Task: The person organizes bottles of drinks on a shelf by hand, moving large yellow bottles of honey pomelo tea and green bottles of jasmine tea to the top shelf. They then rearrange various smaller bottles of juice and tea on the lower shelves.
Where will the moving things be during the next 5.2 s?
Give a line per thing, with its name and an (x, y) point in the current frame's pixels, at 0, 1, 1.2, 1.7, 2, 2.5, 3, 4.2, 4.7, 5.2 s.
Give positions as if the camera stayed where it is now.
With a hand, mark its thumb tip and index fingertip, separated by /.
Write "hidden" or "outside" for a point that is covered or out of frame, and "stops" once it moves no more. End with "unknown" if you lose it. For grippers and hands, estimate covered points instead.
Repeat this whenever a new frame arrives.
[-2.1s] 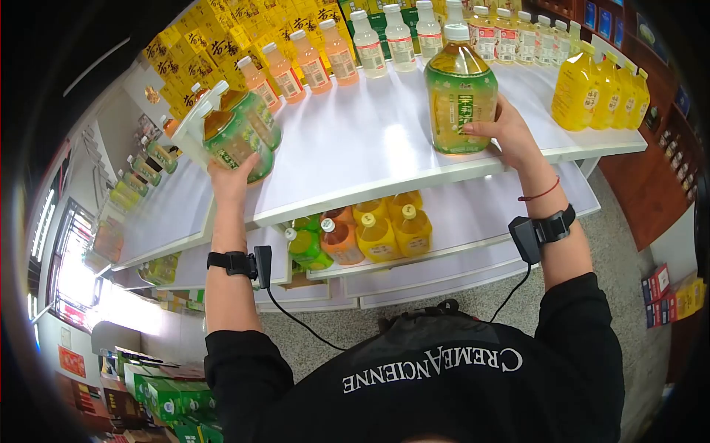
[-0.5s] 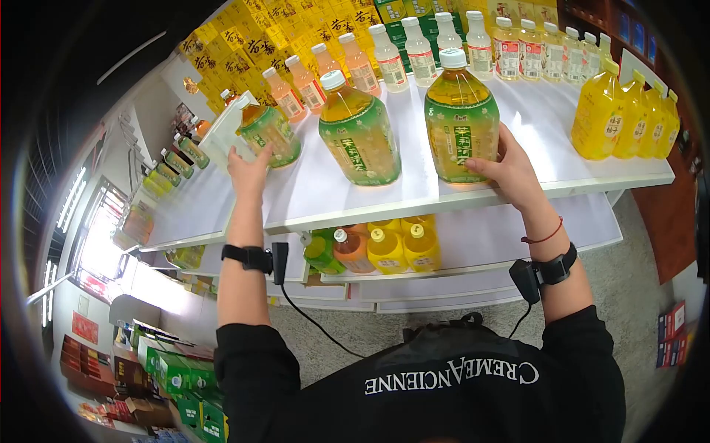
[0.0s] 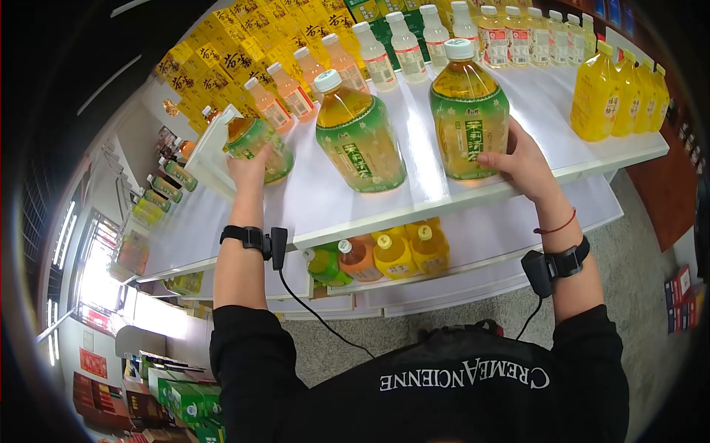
large green jasmine tea bottle: (469, 116) (469, 118) (469, 117) (470, 118) (470, 118) (469, 119) (465, 119) (455, 119) (422, 122) (418, 121)
large green jasmine tea bottle: (359, 137) (359, 137) (359, 137) (359, 137) (359, 137) (359, 137) (355, 138) (333, 146) stops
large green jasmine tea bottle: (260, 147) (250, 178) (248, 181) (245, 185) stops
left hand: (272, 146)/(246, 143) (262, 177)/(230, 178) (259, 180)/(230, 181) (256, 184)/(224, 188) (255, 185)/(224, 189) (252, 186)/(220, 192) (367, 181)/(345, 139) (344, 178)/(329, 150) stops
right hand: (479, 159)/(482, 115) (480, 157)/(480, 115) (479, 157)/(480, 115) (479, 156)/(481, 115) (479, 156)/(481, 115) (478, 158)/(479, 116) (477, 157)/(479, 118) (464, 150)/(466, 113) (431, 152)/(429, 111) (428, 153)/(428, 105)

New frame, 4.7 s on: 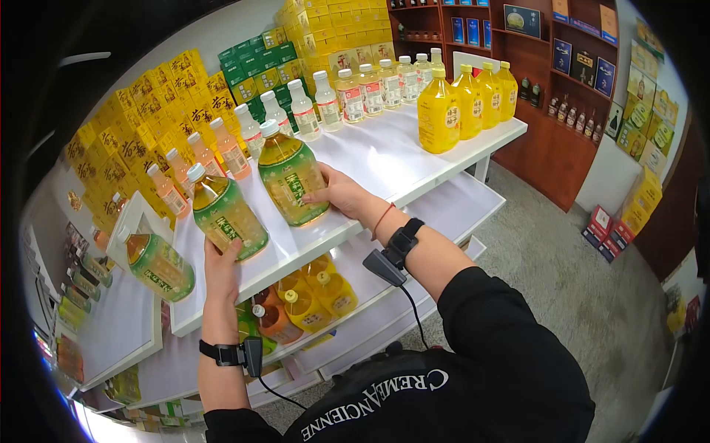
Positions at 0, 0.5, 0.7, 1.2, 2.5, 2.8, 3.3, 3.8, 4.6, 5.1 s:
large yellow honey pomelo bottle: (438, 113) (438, 113) (438, 113) (438, 113) (438, 113) (438, 113) (438, 113) (438, 113) (423, 117) (382, 131)
left hand: (239, 238)/(225, 220) (239, 239)/(224, 222) (237, 240)/(222, 223) (237, 241)/(219, 220) (230, 242)/(211, 221) (229, 244)/(215, 222) (228, 244)/(217, 227) (311, 221)/(281, 199) (427, 146)/(398, 130) (393, 156)/(372, 143)
right hand: (304, 201)/(297, 170) (302, 202)/(296, 166) (301, 203)/(296, 169) (299, 200)/(295, 173) (300, 198)/(297, 175) (300, 198)/(298, 175) (308, 195)/(314, 163) (455, 138)/(467, 121) (446, 146)/(448, 122) (418, 162)/(414, 135)

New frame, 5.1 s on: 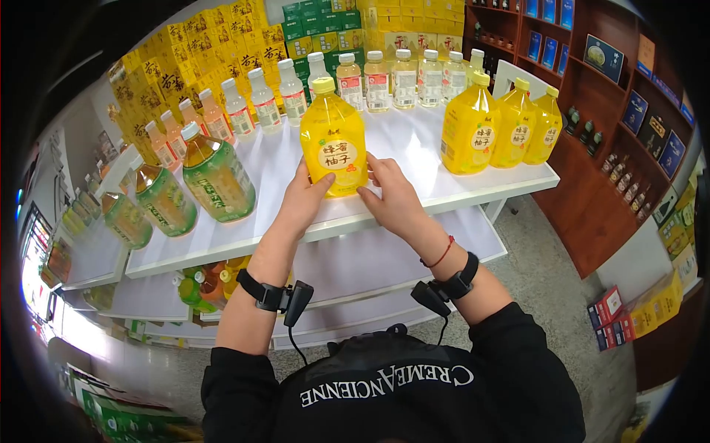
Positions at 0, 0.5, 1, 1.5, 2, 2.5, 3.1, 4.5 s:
large yellow honey pomelo bottle: (333, 142) (306, 148) (305, 150) stops
large yellow honey pomelo bottle: (469, 127) (469, 127) (474, 127) (470, 125) (438, 127) (384, 132) stops
left hand: (333, 177)/(320, 153) (306, 179)/(301, 163) (303, 182)/(299, 168) (300, 182)/(298, 169) (303, 181)/(298, 165) (299, 181)/(289, 163) (299, 182)/(290, 162) (296, 181)/(293, 167)
right hand: (361, 192)/(369, 156) (343, 199)/(344, 159) (459, 161)/(497, 141) (451, 156)/(504, 136) (421, 164)/(477, 135) (365, 179)/(424, 132) (361, 177)/(421, 131) (496, 149)/(541, 141)

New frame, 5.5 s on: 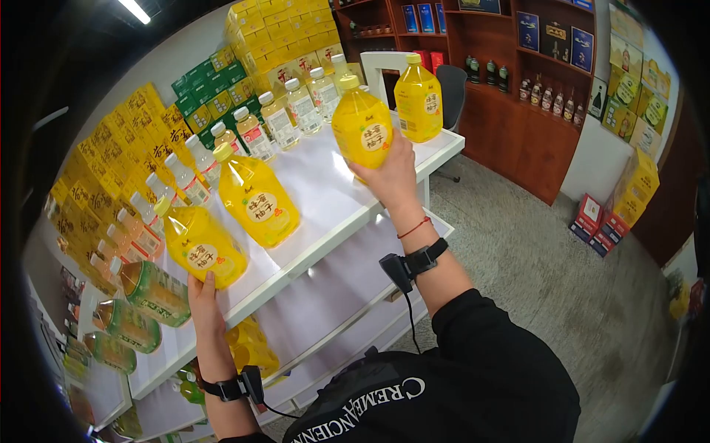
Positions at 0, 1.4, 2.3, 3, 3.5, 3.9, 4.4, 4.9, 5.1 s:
large yellow honey pomelo bottle: (256, 198) (255, 197) (267, 179) (272, 187) (270, 186) (268, 184) (273, 182) (258, 200) (258, 200)
left hand: (209, 271)/(205, 259) (211, 272)/(205, 258) (209, 271)/(206, 260) (208, 273)/(203, 259) (209, 272)/(204, 260) (211, 271)/(207, 260) (218, 267)/(198, 257) (190, 390)/(183, 376) (204, 390)/(194, 377)
right hand: (355, 166)/(396, 129) (269, 240)/(294, 170) (271, 226)/(304, 164) (293, 229)/(323, 168) (312, 229)/(323, 185) (277, 233)/(303, 171) (284, 227)/(302, 172) (278, 302)/(272, 296) (244, 366)/(234, 349)

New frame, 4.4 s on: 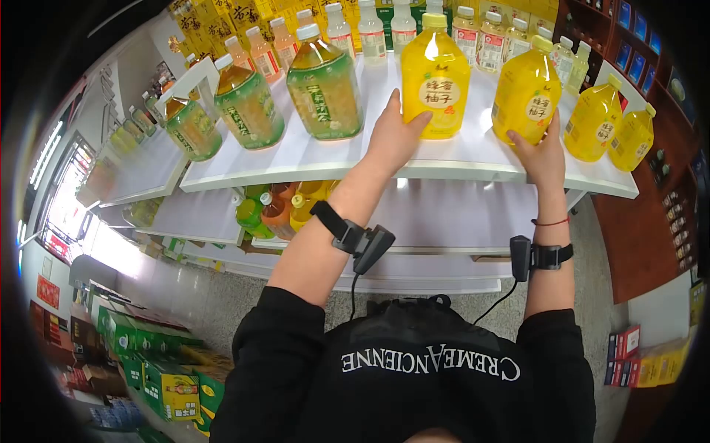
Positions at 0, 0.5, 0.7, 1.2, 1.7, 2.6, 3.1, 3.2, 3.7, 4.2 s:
large yellow honey pomelo bottle: (434, 82) (429, 98) stops
large yellow honey pomelo bottle: (527, 94) (499, 95) stops
smaller yellow honey pomelo bottle: hidden (333, 219) (333, 219) (337, 221) (421, 227) (566, 216) stops
smaller yellow honey pomelo bottle: hidden (300, 218) (300, 218) (305, 219) (337, 224) (521, 206) hidden hidden hidden (551, 212)
left hand: (427, 116)/(399, 93) (277, 212)/(279, 194) (280, 221)/(279, 202) (306, 206)/(302, 194) (332, 206)/(327, 199) (527, 185)/(525, 174) unknown
right hand: (512, 134)/(554, 109) (474, 190)/(475, 181) (353, 224)/(356, 201) (333, 212)/(342, 198) (431, 217)/(437, 206) (578, 202)/(579, 194) stops

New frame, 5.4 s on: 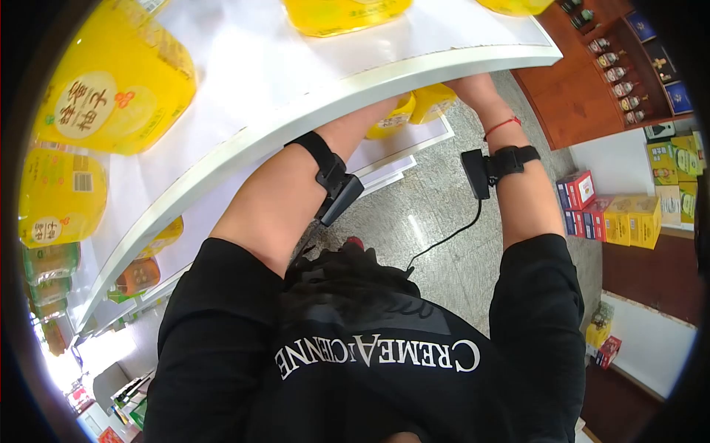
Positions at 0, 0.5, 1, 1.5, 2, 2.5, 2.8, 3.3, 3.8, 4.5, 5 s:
smaller yellow honey pomelo bottle: hidden hidden (146, 254) (150, 251) (248, 199) (314, 150) (318, 146) (329, 142) stops
smaller yellow honey pomelo bottle: hidden hidden (143, 257) (142, 256) (143, 253) (213, 196) (242, 178) (269, 167) (279, 163) (284, 161) (285, 160)
right hand: (436, 73)/(441, 57) (426, 61)/(421, 50) (143, 234)/(137, 223) (145, 238)/(140, 223) (250, 183)/(255, 165) (312, 120)/(314, 94) (316, 117)/(313, 91) (322, 107)/(316, 84) (323, 115)/(321, 91) stops

